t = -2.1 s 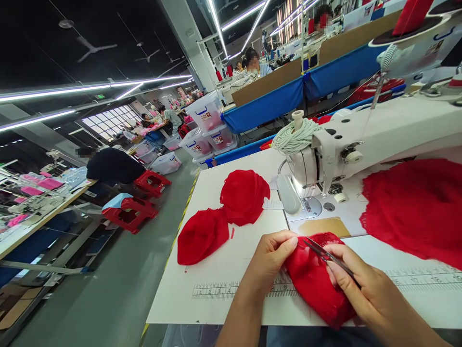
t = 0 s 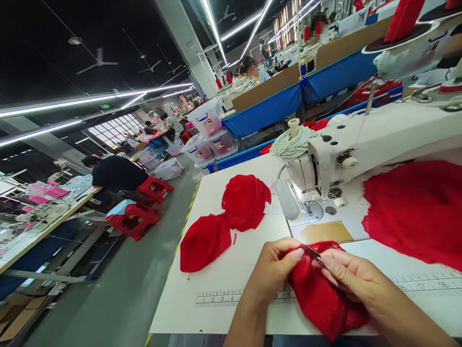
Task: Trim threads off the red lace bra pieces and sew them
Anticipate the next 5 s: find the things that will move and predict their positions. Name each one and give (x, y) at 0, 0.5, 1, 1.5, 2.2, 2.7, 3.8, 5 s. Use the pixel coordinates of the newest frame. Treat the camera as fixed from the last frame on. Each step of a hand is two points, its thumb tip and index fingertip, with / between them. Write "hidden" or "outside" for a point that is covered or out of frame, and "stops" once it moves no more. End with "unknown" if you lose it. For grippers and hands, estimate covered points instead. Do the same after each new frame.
metal thread snips: (321, 258) (329, 259) (327, 262) (328, 262) (328, 263) (332, 265) (333, 260) (335, 258)
left hand: (308, 252)/(317, 259) (309, 249)/(313, 250) (307, 248)/(313, 251) (308, 248)/(313, 253) (306, 247)/(311, 252) (305, 246)/(310, 253) (311, 254)/(311, 253) (308, 248)/(306, 253)
right hand: (319, 254)/(321, 276) (329, 256)/(331, 278) (326, 258)/(322, 278) (326, 255)/(318, 275) (326, 256)/(320, 273) (331, 255)/(321, 268) (328, 252)/(320, 269) (339, 267)/(326, 247)

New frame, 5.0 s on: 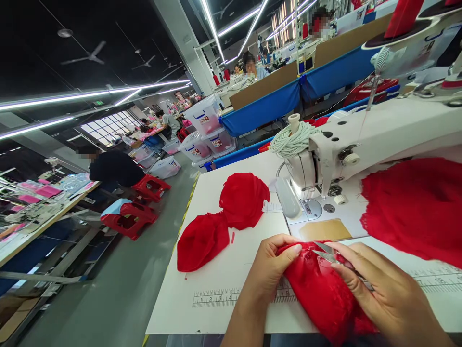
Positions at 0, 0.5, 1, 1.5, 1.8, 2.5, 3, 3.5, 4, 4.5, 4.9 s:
red lace bra piece: (321, 291) (319, 300) (319, 302) (326, 294) (326, 294) (319, 291) (318, 291) (318, 291) (318, 291) stops
metal thread snips: (335, 256) (324, 273) (328, 282) (346, 252) (339, 252) (333, 270) (332, 269) (330, 267) (331, 266) (346, 257) (340, 271)
left hand: (308, 247)/(305, 251) (310, 251)/(306, 261) (316, 260)/(315, 261) (312, 250)/(311, 257) (305, 247)/(305, 261) (301, 243)/(301, 264) (301, 242)/(300, 264) (310, 250)/(309, 266) (314, 254)/(310, 273) (314, 253)/(308, 258) (311, 248)/(313, 255)
right hand: (339, 265)/(326, 246) (316, 261)/(304, 250) (325, 268)/(312, 274) (326, 251)/(314, 245) (319, 245)/(320, 260) (329, 271)/(326, 287) (325, 269)/(330, 290) (324, 267)/(332, 293) (326, 267)/(327, 289) (340, 263)/(338, 281) (333, 271)/(335, 293)

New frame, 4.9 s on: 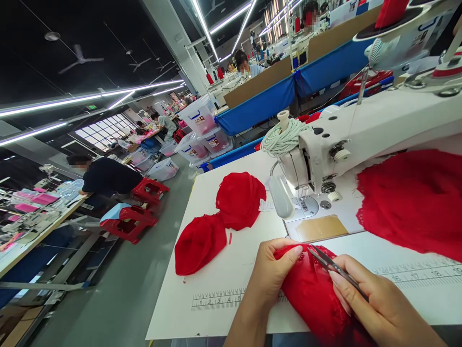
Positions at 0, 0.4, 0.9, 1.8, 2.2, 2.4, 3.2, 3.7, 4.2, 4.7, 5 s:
red lace bra piece: (315, 294) (315, 294) (315, 294) (314, 295) (313, 294) (315, 295) (321, 300) (320, 302) (319, 298) (325, 303) (325, 302)
metal thread snips: (336, 269) (338, 268) (336, 271) (335, 269) (334, 266) (335, 265) (337, 255) (344, 258) (340, 257) (344, 258) (346, 255)
left hand: (306, 248)/(308, 254) (309, 249)/(308, 255) (306, 249)/(307, 252) (308, 249)/(308, 252) (308, 251)/(308, 255) (313, 258)/(312, 261) (315, 260)/(317, 262) (311, 259)/(314, 263) (312, 257)/(312, 261) (316, 260)/(312, 265) (316, 259)/(309, 265)
right hand: (328, 270)/(332, 291) (329, 272)/(331, 291) (330, 275)/(332, 294) (330, 271)/(333, 294) (328, 271)/(335, 298) (334, 268)/(337, 293) (318, 254)/(320, 262) (323, 252)/(323, 263) (322, 255)/(321, 266) (318, 257)/(320, 261) (320, 252)/(320, 258)

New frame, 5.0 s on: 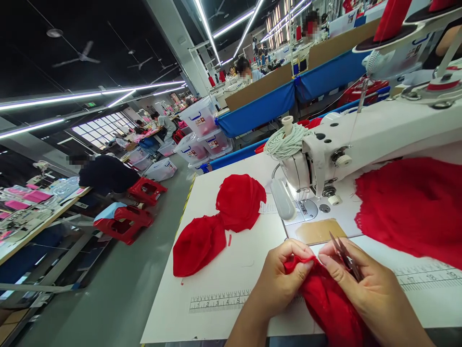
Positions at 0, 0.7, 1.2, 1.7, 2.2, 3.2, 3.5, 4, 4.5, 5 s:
red lace bra piece: (326, 303) (325, 302) (325, 301) (325, 301) (324, 301) (323, 301) (318, 295) stops
metal thread snips: (346, 257) (334, 252) (332, 251) (334, 251) (335, 251) (337, 252) (334, 271) (332, 272) stops
left hand: (317, 261)/(310, 267) (315, 261)/(311, 268) (316, 260)/(310, 267) (315, 259)/(310, 267) (315, 259)/(311, 267) (313, 258)/(313, 263) (307, 252)/(317, 258) stops
right hand: (321, 254)/(320, 260) (318, 249)/(319, 263) (314, 248)/(315, 262) (317, 247)/(320, 264) (316, 246)/(320, 262) (318, 247)/(318, 259) (333, 275)/(313, 248) (332, 277)/(310, 245) (332, 282)/(307, 246) (323, 280)/(303, 249)

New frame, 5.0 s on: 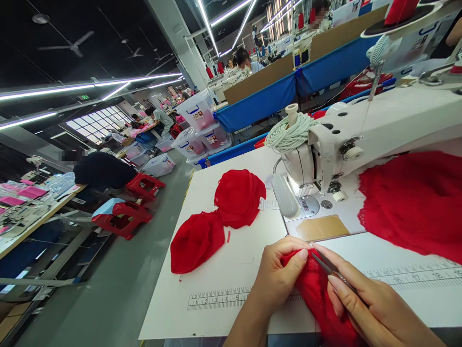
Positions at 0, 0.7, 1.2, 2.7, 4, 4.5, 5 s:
left hand: (310, 250)/(322, 258) (313, 256)/(320, 260) (312, 257)/(320, 262) (313, 259)/(320, 265) (313, 259)/(323, 263) (310, 252)/(322, 258) (308, 251)/(321, 259)
right hand: (327, 281)/(305, 247) (331, 274)/(309, 244) (325, 283)/(301, 248) (332, 280)/(307, 245) (331, 272)/(308, 259) (326, 274)/(307, 253) (325, 273)/(308, 252)

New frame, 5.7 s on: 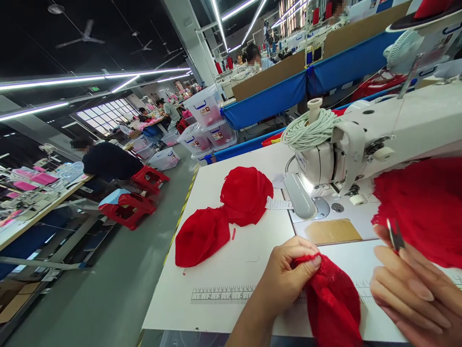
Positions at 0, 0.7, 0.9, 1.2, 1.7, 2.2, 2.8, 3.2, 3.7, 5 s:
red lace bra piece: (332, 299) (333, 299) (333, 299) (330, 299) (328, 298) (330, 300) (324, 299) (324, 298) (324, 298) (347, 298)
metal thread snips: (397, 239) (357, 251) (359, 248) (362, 250) (370, 275) (392, 257) (341, 275) (341, 266) (339, 265) (391, 256)
left hand: (326, 259)/(324, 280) (321, 256)/(316, 257) (318, 256)/(312, 266) (317, 257)/(309, 266) (314, 257)/(310, 266) (321, 254)/(310, 260) (317, 245)/(313, 254) (317, 246)/(314, 256) (318, 246)/(314, 258) (323, 260)/(315, 250)
right hand: (390, 251)/(369, 239) (337, 239)/(338, 253) (340, 240)/(340, 255) (342, 244)/(342, 259) (361, 270)/(344, 267) (364, 244)/(359, 258) (337, 277)/(329, 272) (337, 268)/(328, 262) (332, 268)/(325, 260) (369, 253)/(368, 271)

